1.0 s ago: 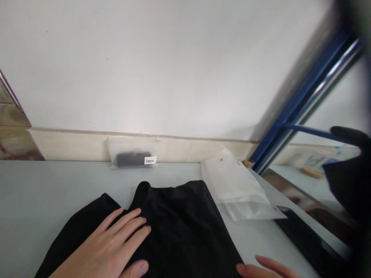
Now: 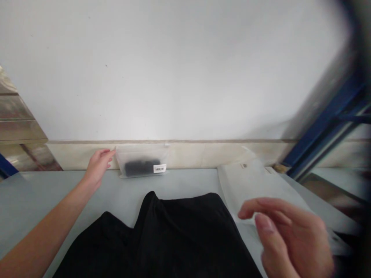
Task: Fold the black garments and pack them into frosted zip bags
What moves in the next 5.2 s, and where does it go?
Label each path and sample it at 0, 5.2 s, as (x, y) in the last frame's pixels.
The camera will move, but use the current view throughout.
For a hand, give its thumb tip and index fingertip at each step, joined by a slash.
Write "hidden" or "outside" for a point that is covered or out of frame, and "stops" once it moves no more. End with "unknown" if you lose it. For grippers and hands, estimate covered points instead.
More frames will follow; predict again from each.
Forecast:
black garment: (142, 168) (180, 225)
frosted ROCKBROS zip bag: (142, 160) (260, 192)
left hand: (116, 149)/(114, 149) (156, 224)/(153, 203)

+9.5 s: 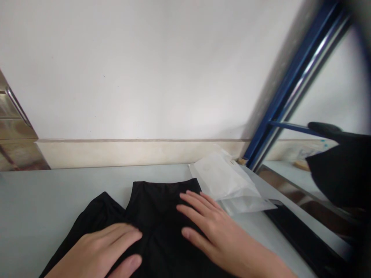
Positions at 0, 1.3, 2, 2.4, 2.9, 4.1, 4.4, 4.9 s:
black garment: (159, 243) (158, 234) (167, 253) (158, 242) (161, 246) (166, 249) (161, 258) (162, 257)
left hand: (131, 257)/(144, 237) (139, 193)/(142, 193) (153, 229)/(160, 204) (141, 188)/(148, 188) (137, 194)/(141, 189) (108, 222)/(132, 212) (152, 224)/(157, 206) outside/(113, 274)
right hand: (183, 230)/(175, 208) (192, 189)/(189, 189) (198, 229)/(179, 213) (193, 183)/(186, 182) (198, 187)/(194, 188) (220, 211)/(198, 207) (180, 224)/(169, 205) unknown

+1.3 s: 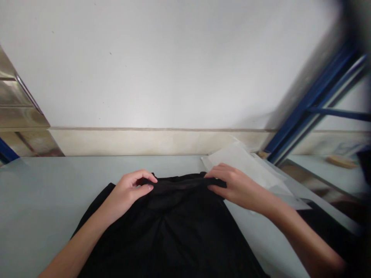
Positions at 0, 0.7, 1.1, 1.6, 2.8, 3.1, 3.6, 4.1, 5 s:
black garment: (174, 228) (185, 249) (175, 236) (178, 241) (184, 245) (178, 252) (181, 253) (178, 250) (184, 242)
left hand: (153, 184)/(156, 184) (169, 222)/(175, 197) (155, 179)/(161, 179) (151, 185)/(155, 181) (122, 212)/(146, 203) (167, 217)/(171, 198) outside/(130, 267) (91, 246)/(104, 234) (111, 230)/(109, 238)
right hand: (211, 183)/(207, 183) (218, 226)/(197, 207) (212, 177)/(203, 175) (219, 181)/(213, 182) (244, 209)/(218, 202) (197, 219)/(185, 198) unknown

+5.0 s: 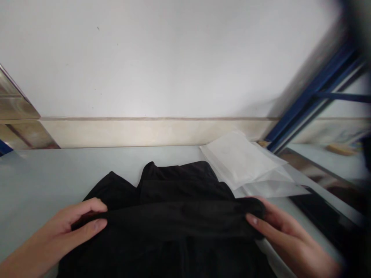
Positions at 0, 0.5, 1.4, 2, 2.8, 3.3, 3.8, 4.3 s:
black garment: (183, 228) (180, 236) (182, 227) (180, 236) (161, 231) (158, 226) (177, 217) (174, 230)
left hand: (110, 219)/(109, 226) (106, 227)/(101, 231) (175, 210)/(165, 183) (157, 199)/(162, 186) (100, 262)/(112, 236) unknown
right hand: (243, 213)/(233, 201) (246, 222)/(237, 205) (193, 206)/(184, 184) (200, 206)/(190, 186) (191, 194)/(182, 184) (194, 195)/(183, 187) (144, 248)/(136, 240) (159, 199)/(157, 194)

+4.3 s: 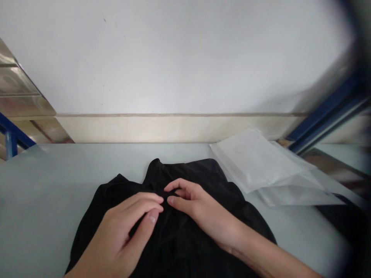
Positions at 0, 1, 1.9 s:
black garment: (180, 232) (189, 227) (174, 234)
left hand: (153, 210)/(164, 209) (192, 236)/(188, 196) (142, 209)/(161, 208)
right hand: (165, 198)/(162, 193) (199, 197)/(191, 190) (196, 213)/(185, 217)

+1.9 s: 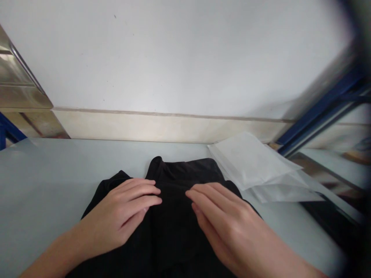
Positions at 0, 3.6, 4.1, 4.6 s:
black garment: (180, 228) (210, 228) (211, 224) (183, 209)
left hand: (147, 205)/(165, 203) (204, 212)/(202, 216) (201, 201)/(198, 194) (174, 179)/(193, 190)

